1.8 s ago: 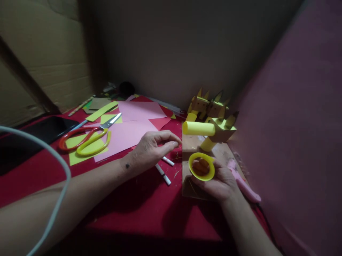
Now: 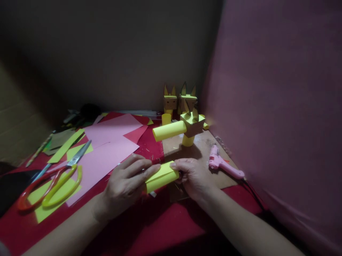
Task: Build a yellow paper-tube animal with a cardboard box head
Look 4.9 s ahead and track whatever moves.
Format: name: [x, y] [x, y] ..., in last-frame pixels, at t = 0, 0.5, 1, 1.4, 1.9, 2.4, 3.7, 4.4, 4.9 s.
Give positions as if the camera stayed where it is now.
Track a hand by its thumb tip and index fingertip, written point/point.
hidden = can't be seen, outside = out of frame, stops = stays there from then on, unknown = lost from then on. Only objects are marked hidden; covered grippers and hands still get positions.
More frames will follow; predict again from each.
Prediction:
short wide yellow paper tube: [162, 177] [152, 164] [157, 172] [160, 178] [162, 186] [162, 186] [157, 190] stops
pink hot glue gun: [222, 164] [222, 164] [222, 164] [222, 164] [222, 164] [219, 161] [199, 196] [194, 194] [196, 192]
left hand: [148, 175]/[162, 167] [148, 163]/[153, 161] [143, 164]/[156, 162] [146, 169]/[161, 168] [153, 176]/[163, 176] [151, 178]/[161, 176] stops
right hand: [171, 166]/[178, 172] [179, 151]/[170, 163] [175, 164]/[175, 168] [169, 171]/[176, 172] [171, 175]/[175, 175] [225, 168]/[220, 157] [197, 212]/[181, 187] [193, 205]/[172, 186] [196, 204]/[176, 187]

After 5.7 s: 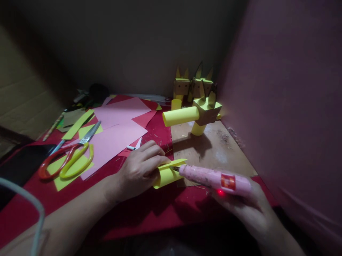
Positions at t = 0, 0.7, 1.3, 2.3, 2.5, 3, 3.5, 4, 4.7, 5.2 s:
pink hot glue gun: [217, 180] [221, 178] [226, 176] [227, 175] [227, 174] [230, 174] [232, 173] [231, 173] [229, 158] [242, 164]
left hand: [167, 164]/[173, 163] [166, 163]/[173, 164] [163, 164]/[174, 163] [162, 166]/[174, 164] [162, 165]/[174, 164] [161, 165]/[175, 163] [162, 165]/[175, 163] [160, 164]/[174, 164] [161, 163]/[172, 162] [165, 170]/[173, 166]
right hand: [213, 193]/[197, 168] [216, 190]/[199, 167] [220, 188]/[204, 169] [221, 187]/[204, 168] [222, 186]/[204, 166] [224, 188]/[209, 163] [226, 188]/[212, 163] [226, 186]/[209, 164] [237, 168]/[231, 152] [188, 167]/[189, 154]

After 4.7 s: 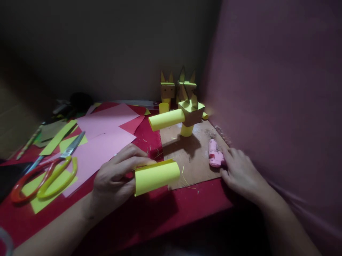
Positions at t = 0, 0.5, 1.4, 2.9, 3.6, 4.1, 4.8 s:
short wide yellow paper tube: [157, 178] [156, 182] [160, 183] [165, 183] [170, 187] [165, 192] [165, 194]
pink hot glue gun: [217, 156] [224, 160] stops
left hand: [148, 170]/[157, 167] [152, 176]/[157, 171] [154, 174]/[163, 171] [145, 170]/[158, 173] [158, 181]/[167, 169] [154, 183]/[161, 180] [159, 187]/[165, 182]
right hand: [225, 165]/[218, 150] [174, 170]/[174, 157] [180, 166]/[178, 171] [180, 179]/[172, 165] [176, 177]/[170, 175] [178, 177]/[171, 179] [175, 181]/[167, 177]

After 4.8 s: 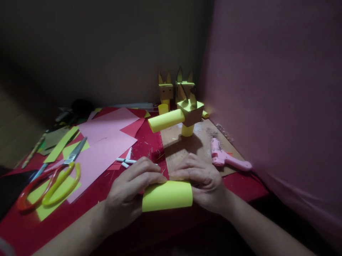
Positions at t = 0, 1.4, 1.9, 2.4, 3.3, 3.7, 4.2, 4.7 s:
short wide yellow paper tube: [167, 196] [175, 189] [171, 182] [164, 183] [175, 160] [174, 162] [174, 158] [177, 158]
left hand: [161, 189]/[167, 183] [154, 176]/[162, 176] [150, 171]/[159, 175] [148, 167]/[158, 171] [164, 169]/[164, 152] [169, 173]/[170, 154] [166, 170]/[169, 152] [166, 171]/[168, 153]
right hand: [178, 182]/[169, 179] [181, 178]/[172, 173] [189, 173]/[174, 164] [163, 195]/[156, 151] [175, 176]/[177, 140] [174, 176]/[174, 143] [170, 172]/[177, 138] [169, 161]/[173, 135]

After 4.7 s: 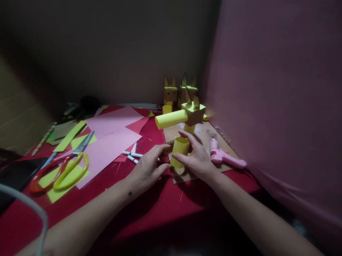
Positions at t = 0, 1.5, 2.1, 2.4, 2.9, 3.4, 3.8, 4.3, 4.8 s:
left hand: [169, 163]/[171, 148] [177, 157]/[176, 145] [172, 159]/[172, 146] [168, 153]/[169, 144] [172, 154]/[173, 146] [174, 161]/[175, 147] [176, 163]/[175, 147] [176, 160]/[175, 146] [179, 159]/[178, 148]
right hand: [172, 154]/[177, 132] [181, 162]/[180, 141] [187, 161]/[185, 141] [187, 159]/[188, 135] [185, 159]/[181, 129] [177, 166]/[181, 133] [182, 163]/[178, 137] [176, 164]/[175, 143] [174, 165]/[174, 146]

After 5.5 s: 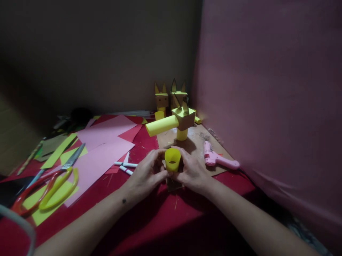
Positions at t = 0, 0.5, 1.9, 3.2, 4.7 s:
pink hot glue gun: [217, 159] [217, 159] [224, 143] [219, 157] [210, 155]
left hand: [171, 171]/[170, 154] [172, 172]/[169, 150] [176, 175]/[172, 145] [171, 174]/[169, 144] [177, 175]/[174, 151]
right hand: [168, 173]/[168, 151] [186, 169]/[178, 149] [219, 157]/[213, 151] [209, 166]/[200, 152] [204, 167]/[196, 149]

